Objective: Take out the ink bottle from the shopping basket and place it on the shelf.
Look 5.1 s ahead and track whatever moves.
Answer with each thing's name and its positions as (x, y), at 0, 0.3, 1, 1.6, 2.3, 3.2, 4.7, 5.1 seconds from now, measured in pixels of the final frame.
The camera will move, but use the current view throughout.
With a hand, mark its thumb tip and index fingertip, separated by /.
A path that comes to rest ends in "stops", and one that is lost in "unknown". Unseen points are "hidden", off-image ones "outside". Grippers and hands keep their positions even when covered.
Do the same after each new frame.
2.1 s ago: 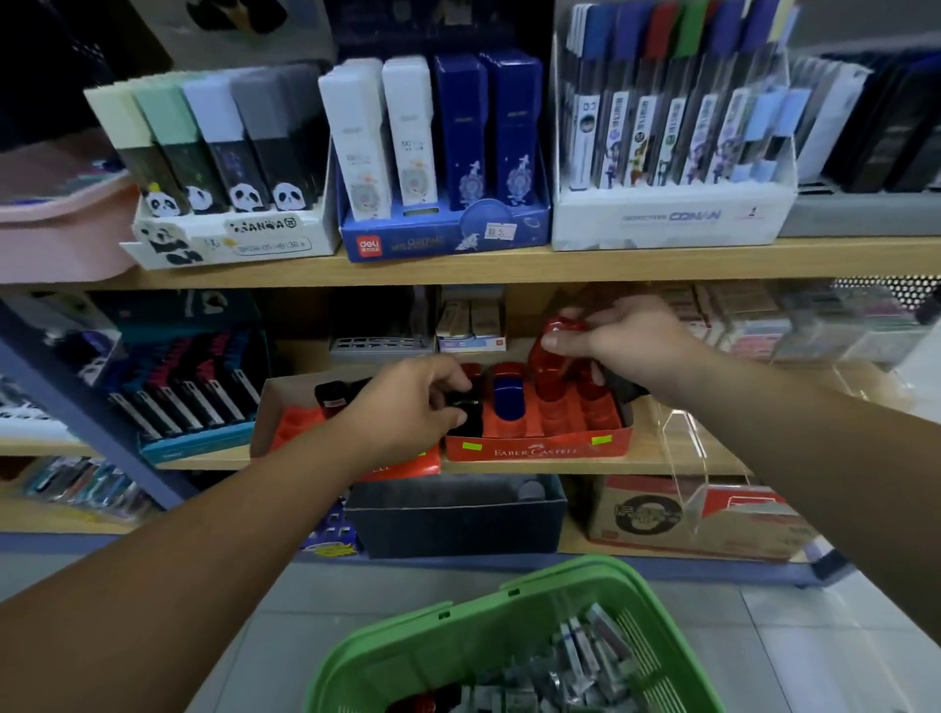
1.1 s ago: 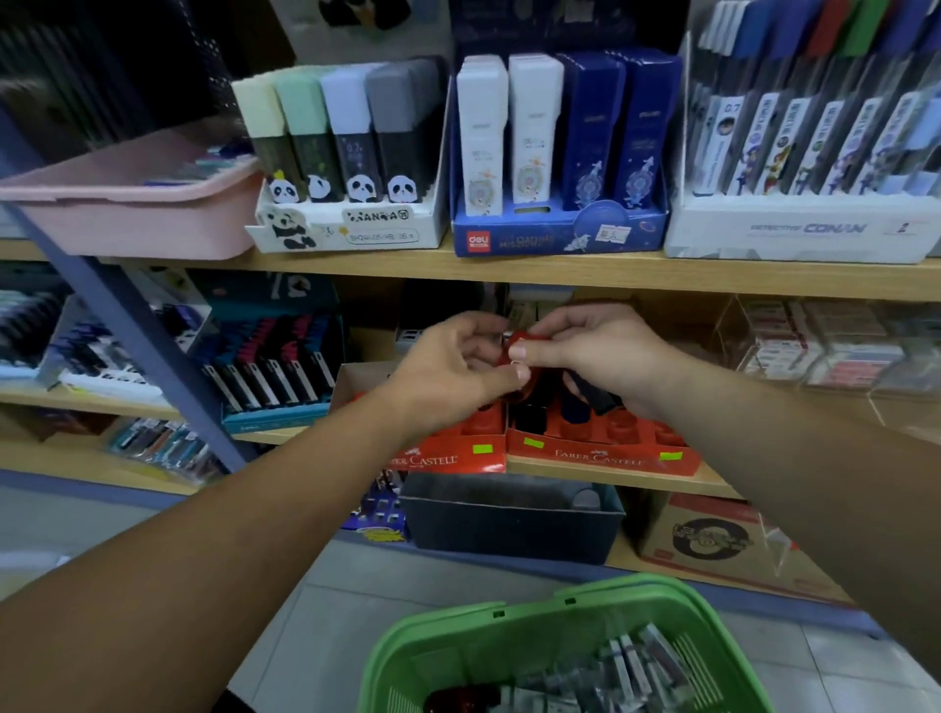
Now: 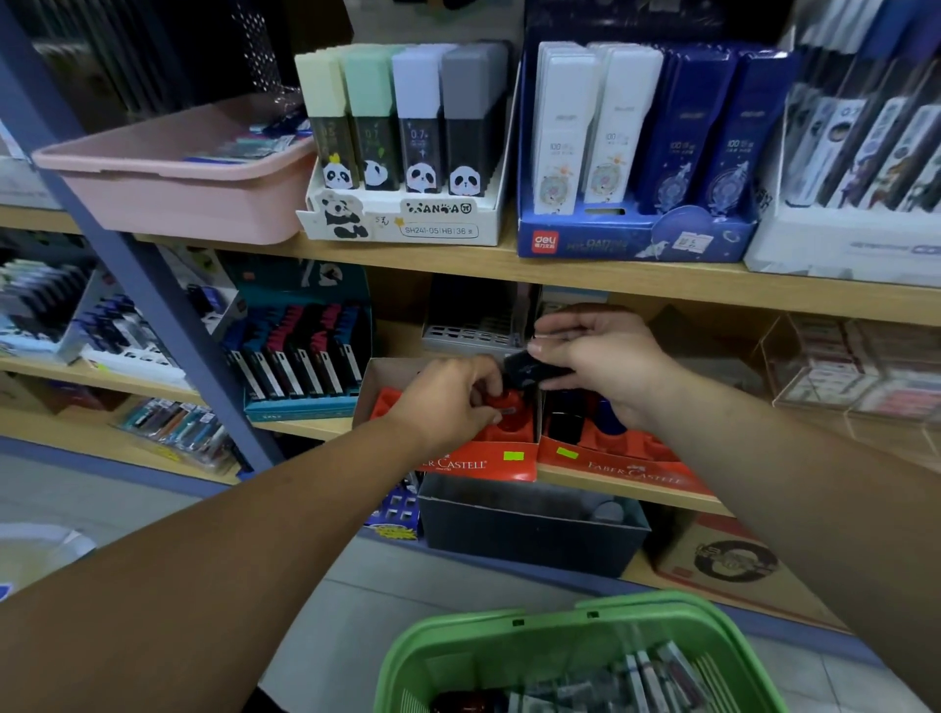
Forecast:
black ink bottle: (526, 369) (563, 362) (620, 427) stops
left hand: (496, 416)/(495, 396) (508, 398)/(520, 376) (570, 435)/(566, 391) (568, 438)/(567, 390) (481, 712)/(489, 709) outside/(492, 694) outside/(505, 712) outside/(522, 666)
right hand: (531, 355)/(535, 333) (572, 353)/(565, 337) (631, 434)/(633, 409) (621, 444)/(627, 422) outside outside/(545, 706) outside (517, 673)/(484, 682)

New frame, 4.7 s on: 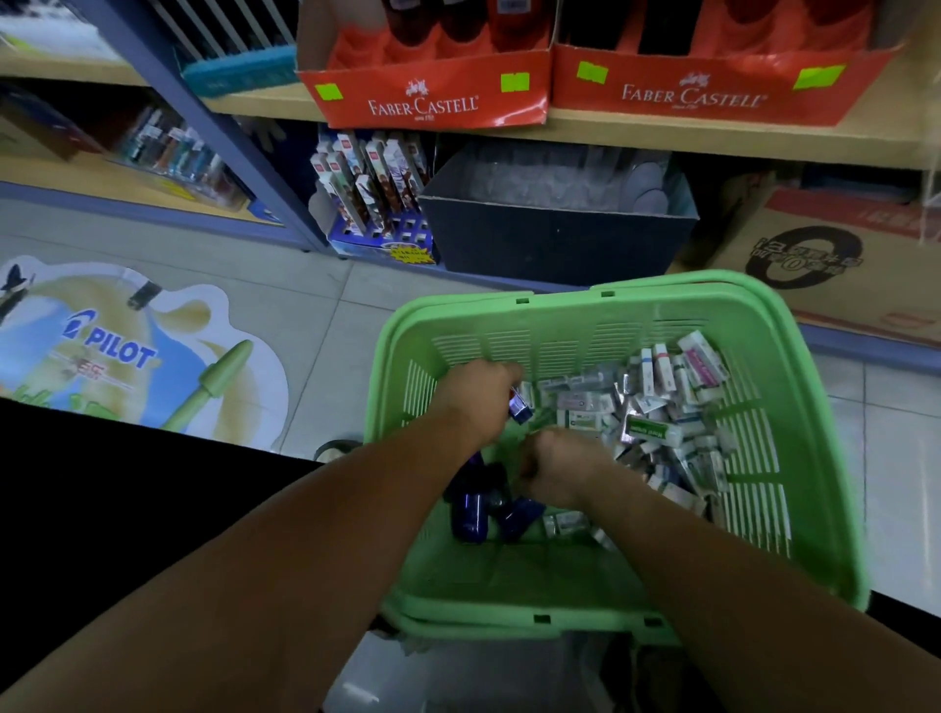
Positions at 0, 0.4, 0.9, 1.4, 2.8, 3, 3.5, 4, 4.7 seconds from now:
red ink bottle: hidden (512, 409) (597, 293) (533, 99) (464, 40) (458, 26) hidden hidden hidden
red ink bottle: hidden (485, 344) (475, 209) outside outside outside outside outside outside
blue ink bottle: hidden (450, 414) (448, 322) (405, 138) (342, 41) (363, 28) outside outside outside
blue ink bottle: hidden (525, 357) (577, 233) outside hidden hidden outside outside outside
left hand: (491, 402)/(511, 391) (522, 381)/(518, 338) (538, 216)/(510, 218) (495, 20)/outside outside outside outside outside outside
right hand: (516, 482)/(522, 477) (508, 336)/(479, 351) (558, 201)/(544, 233) outside outside outside outside outside outside

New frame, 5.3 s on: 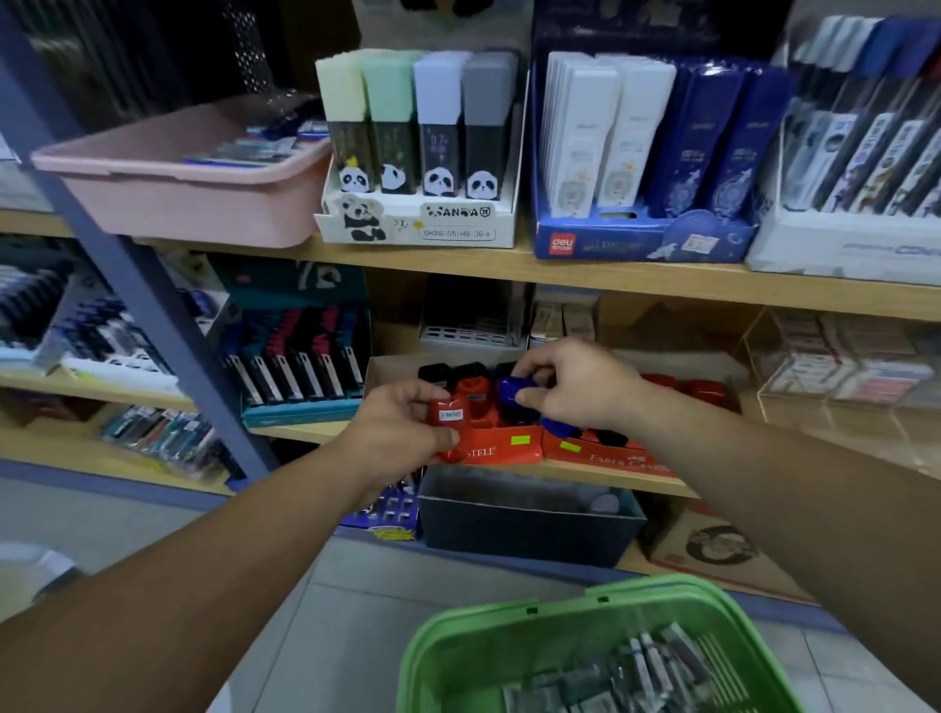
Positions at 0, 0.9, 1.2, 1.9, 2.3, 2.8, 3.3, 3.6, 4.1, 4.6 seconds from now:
red ink bottle: (448, 416) (436, 396) stops
blue ink bottle: (560, 426) (525, 369) (516, 361) (663, 394) (654, 405) stops
left hand: (460, 440)/(452, 402) (438, 397)/(440, 370) (486, 371)/(483, 335) (596, 436)/(604, 395) (589, 453)/(593, 409) (578, 561)/(577, 529) outside outside outside outside
right hand: (512, 393)/(509, 374) (533, 394)/(511, 353) (530, 375)/(528, 341) (674, 397)/(674, 377) (669, 410)/(664, 382) (624, 579)/(637, 552) outside outside outside outside

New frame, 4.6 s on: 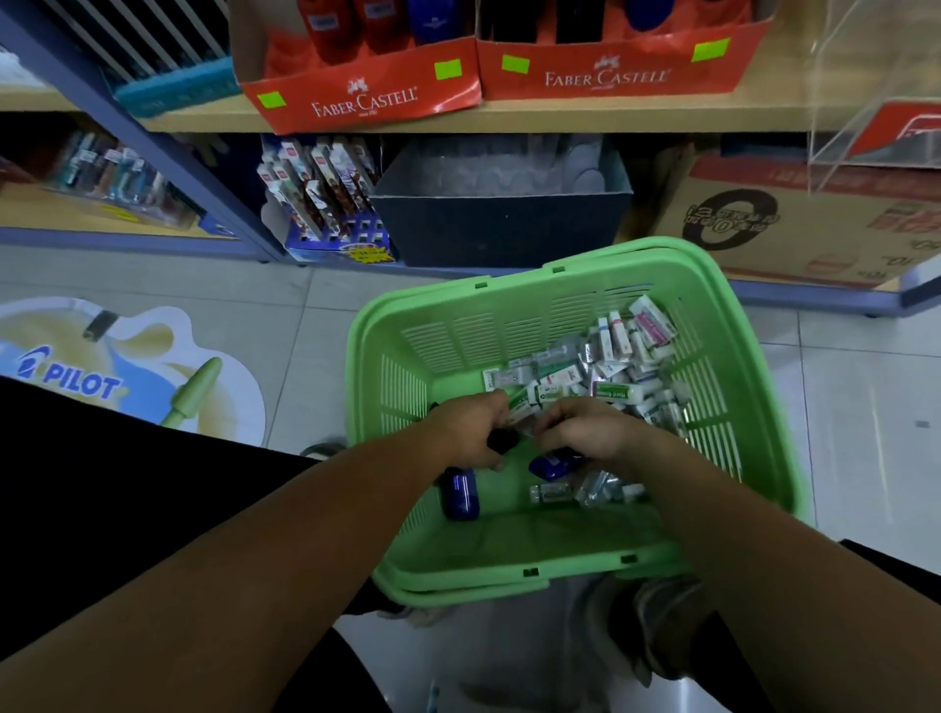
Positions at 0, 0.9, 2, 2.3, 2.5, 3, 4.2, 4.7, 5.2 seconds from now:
black ink bottle: (503, 438) (453, 351) (639, 8) (642, 15) (640, 26) (639, 14) hidden hidden hidden
blue ink bottle: (554, 465) (497, 339) outside outside outside outside (374, 24) stops
black ink bottle: hidden (552, 345) outside outside outside outside outside outside (291, 16)
left hand: (500, 471)/(499, 424) (477, 354)/(481, 332) outside outside outside outside (332, 21)/outside (249, 72)/(233, 37) (264, 85)/(264, 67)
right hand: (537, 451)/(536, 436) (492, 351)/(494, 334) outside outside outside outside outside outside outside

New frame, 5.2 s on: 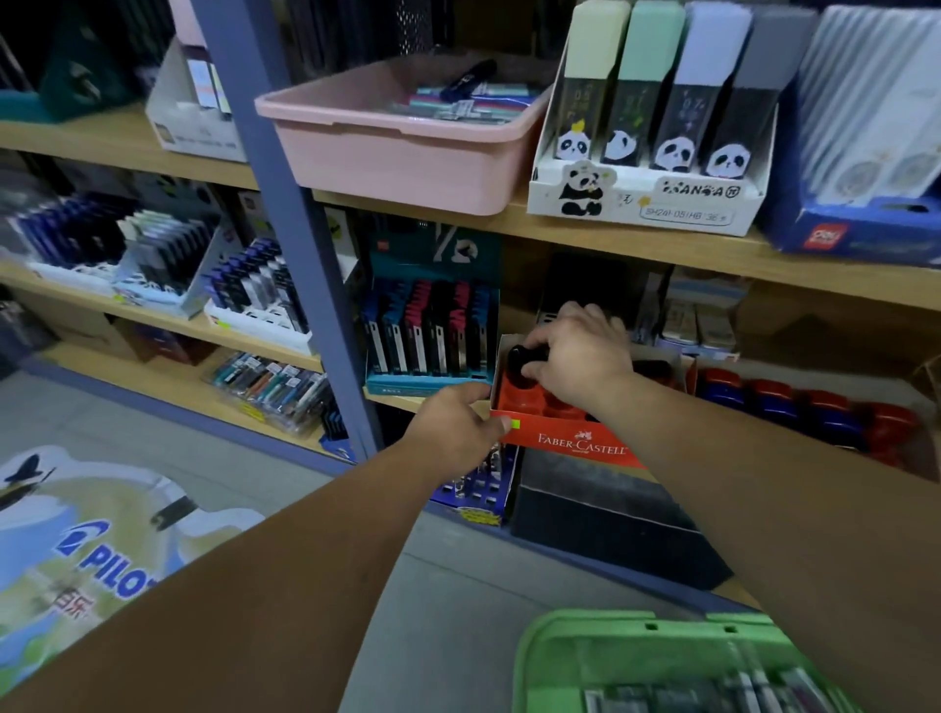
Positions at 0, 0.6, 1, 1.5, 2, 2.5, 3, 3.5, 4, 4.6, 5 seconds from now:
left hand: (506, 414)/(500, 395) (553, 532)/(545, 527) outside outside outside outside outside outside outside outside outside
right hand: (520, 360)/(524, 333) (599, 596)/(626, 615) outside outside outside outside outside outside outside outside outside

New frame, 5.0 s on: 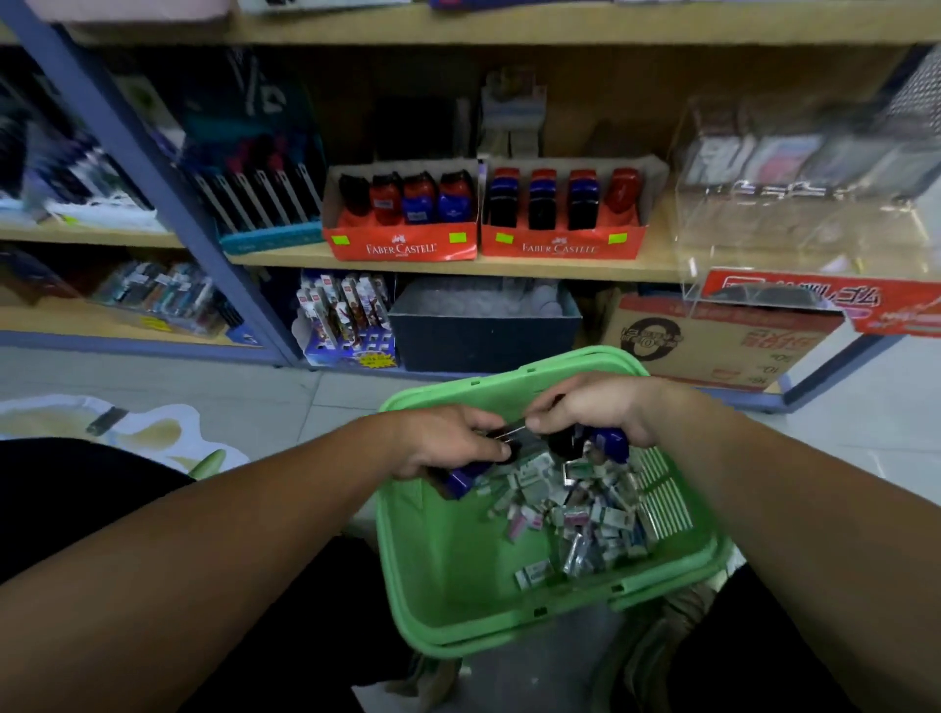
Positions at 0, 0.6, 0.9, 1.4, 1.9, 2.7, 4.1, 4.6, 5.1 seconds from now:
blue ink bottle: (610, 442) (564, 276) (521, 270) (452, 232) (436, 222) (452, 219) (657, 203) (667, 225) hidden
black ink bottle: (568, 440) (520, 259) (485, 247) (418, 207) (374, 193) (398, 184) (500, 179) (520, 186) (563, 174)
black ink bottle: (503, 438) (460, 223) (438, 210) (339, 176) (349, 198) stops
blue ink bottle: (457, 478) (412, 275) (401, 267) (331, 241) (336, 240) (342, 240) (600, 134) (613, 177) (626, 196)
left hand: (510, 452)/(516, 441) (451, 237)/(451, 244) (419, 237)/(429, 211) (347, 177)/(338, 166) (338, 197)/(340, 184) (340, 185)/(352, 175) (487, 164)/(480, 150) (508, 185)/(505, 169) (582, 178)/(579, 151)
right hand: (527, 426)/(523, 418) (487, 231)/(489, 241) (461, 218)/(459, 225) (400, 178)/(404, 201) (362, 159)/(375, 173) (394, 166)/(403, 169) (607, 127)/(617, 138) (612, 174)/(622, 156) (624, 181)/(624, 156)

